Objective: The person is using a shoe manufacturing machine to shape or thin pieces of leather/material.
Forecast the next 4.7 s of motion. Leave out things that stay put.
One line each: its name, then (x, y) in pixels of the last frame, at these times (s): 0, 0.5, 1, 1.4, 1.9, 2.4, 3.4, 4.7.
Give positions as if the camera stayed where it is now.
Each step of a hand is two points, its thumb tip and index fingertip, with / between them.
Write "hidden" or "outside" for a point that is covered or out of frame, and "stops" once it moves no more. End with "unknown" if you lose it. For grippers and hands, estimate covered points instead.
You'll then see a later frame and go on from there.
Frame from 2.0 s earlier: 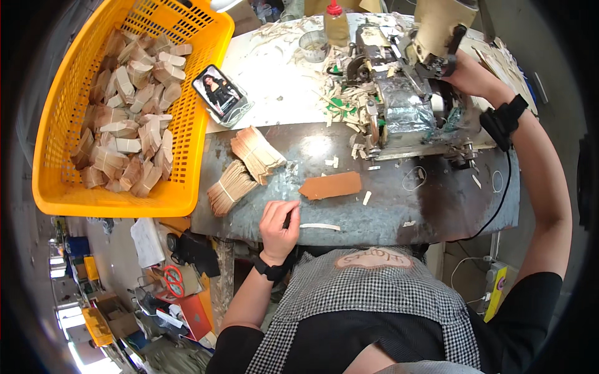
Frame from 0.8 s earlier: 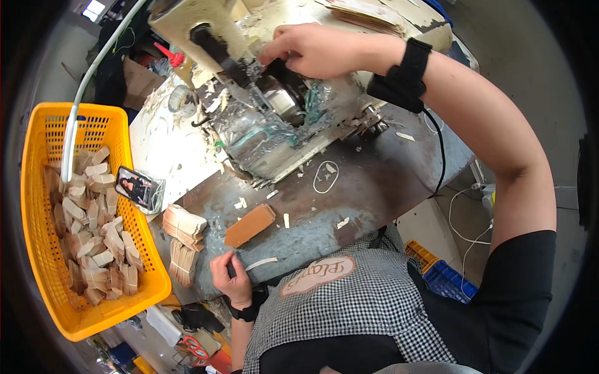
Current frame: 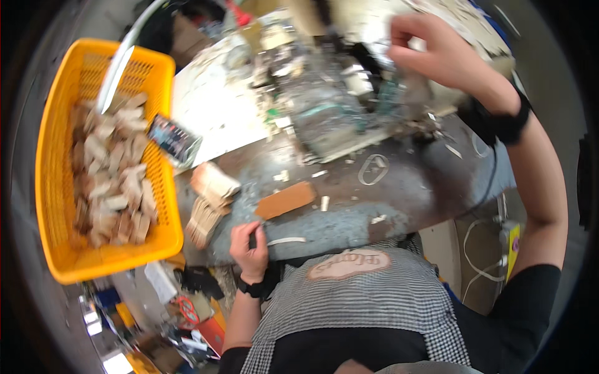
oil bottle with red nozzle: (251, 30) (251, 30) (251, 30) (248, 34) (216, 26) (235, 161) (418, 151) (246, 21)
left hand: (253, 228)/(253, 224) (239, 73)/(230, 69) (271, 38)/(252, 36) (272, 39)/(256, 36) (242, 23)/(230, 25) (263, 162)/(268, 132) (379, 128)/(400, 123) (257, 24)/(241, 22)
right hand: (397, 51)/(402, 48) (404, 43)/(401, 29) (414, 49)/(409, 36) (417, 52)/(410, 39) (415, 52)/(409, 40) (404, 47)/(405, 35) (399, 49)/(401, 37) (412, 51)/(409, 40)

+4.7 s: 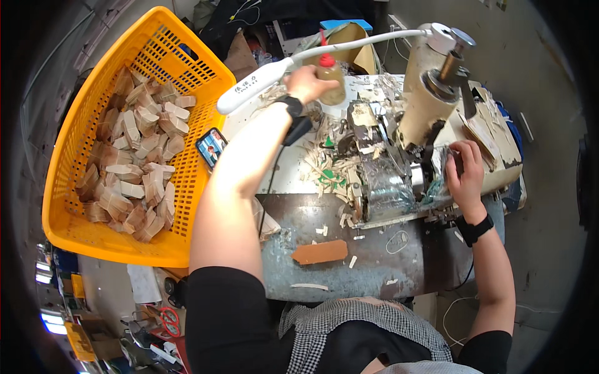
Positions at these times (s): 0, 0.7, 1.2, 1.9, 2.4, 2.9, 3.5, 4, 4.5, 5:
oil bottle with red nozzle: (330, 81) (336, 96) stops
stack of brown leather pieces: (320, 252) (320, 252) (330, 245) (341, 248) (366, 252) (374, 257) (367, 238) (365, 236) (369, 240) (361, 240)
left hand: (336, 87)/(320, 76) (327, 162)/(313, 160) (318, 256)/(325, 238) (359, 250)/(354, 228) (378, 242)/(381, 235) (381, 241)/(372, 210) (371, 222)/(365, 193) (369, 222)/(365, 193) (372, 239)/(367, 198) (368, 225)/(363, 197)
right hand: (453, 156)/(454, 147) (457, 153)/(457, 143) (470, 203)/(476, 191) (375, 284)/(382, 259) (371, 282)/(377, 261) (376, 279)/(387, 261) (366, 261)/(383, 229) (372, 262)/(384, 230) (379, 263)/(389, 234) (367, 268)/(378, 238)

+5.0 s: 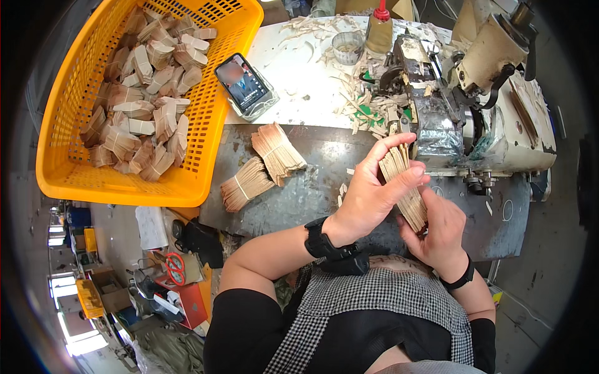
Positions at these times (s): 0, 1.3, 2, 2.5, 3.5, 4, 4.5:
stack of brown leather pieces: (404, 187) (437, 190) (453, 201) (452, 199) (438, 174) (454, 166) (455, 168)
left hand: (415, 170)/(408, 138) (353, 61)/(349, 56) (443, 188)/(468, 171) (439, 175)/(445, 167) (420, 166)/(440, 153) (429, 157)/(448, 146) (430, 159)/(449, 147)
right hand: (402, 222)/(421, 188) (431, 218)/(451, 189) (457, 199)/(449, 178) (460, 195)/(450, 176) (438, 191)/(435, 179) (454, 181)/(447, 171) (454, 181)/(449, 172)

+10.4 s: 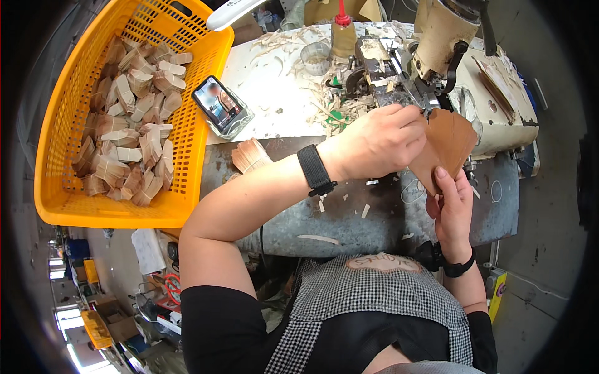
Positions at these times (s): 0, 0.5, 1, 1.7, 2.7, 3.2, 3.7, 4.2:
stack of brown leather pieces: (445, 148) (445, 146) (448, 146) (449, 145) (449, 145) (450, 142) (461, 153) (395, 225)
left hand: (402, 152)/(421, 136) (400, 152)/(422, 135) (402, 149)/(424, 131) (402, 150)/(425, 132) (399, 150)/(415, 138) (403, 146)/(417, 135) (417, 168)/(434, 156) (375, 227)/(389, 212)
right hand: (440, 167)/(436, 163) (441, 167)/(437, 162) (442, 165)/(438, 161) (443, 165)/(440, 162) (441, 163)/(438, 163) (444, 161)/(440, 160) (443, 185)/(444, 171) (402, 240)/(403, 219)

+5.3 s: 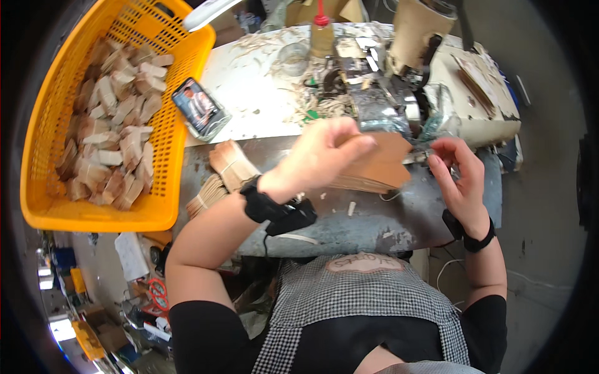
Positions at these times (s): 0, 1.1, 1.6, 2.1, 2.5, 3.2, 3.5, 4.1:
stack of brown leather pieces: (371, 163) (371, 143) (370, 141) (377, 142) (378, 139) (368, 144) (379, 148) (363, 144)
small bunch of brown leather pieces: hidden (428, 130) (447, 127) (437, 129) (436, 126) (445, 118) (433, 123) (448, 118)
left hand: (369, 144)/(358, 151) (379, 117)/(367, 122) (375, 118)/(366, 122) (377, 120)/(368, 125) (376, 112)/(365, 121) (378, 117)/(367, 122) (387, 129)/(373, 129) (372, 121)/(361, 125)
right hand: (430, 159)/(436, 144) (444, 127)/(440, 98) (425, 128)/(436, 105) (419, 135)/(429, 109) (418, 133)/(431, 110) (427, 131)/(442, 105) (420, 129)/(429, 104) (428, 128)/(441, 104)

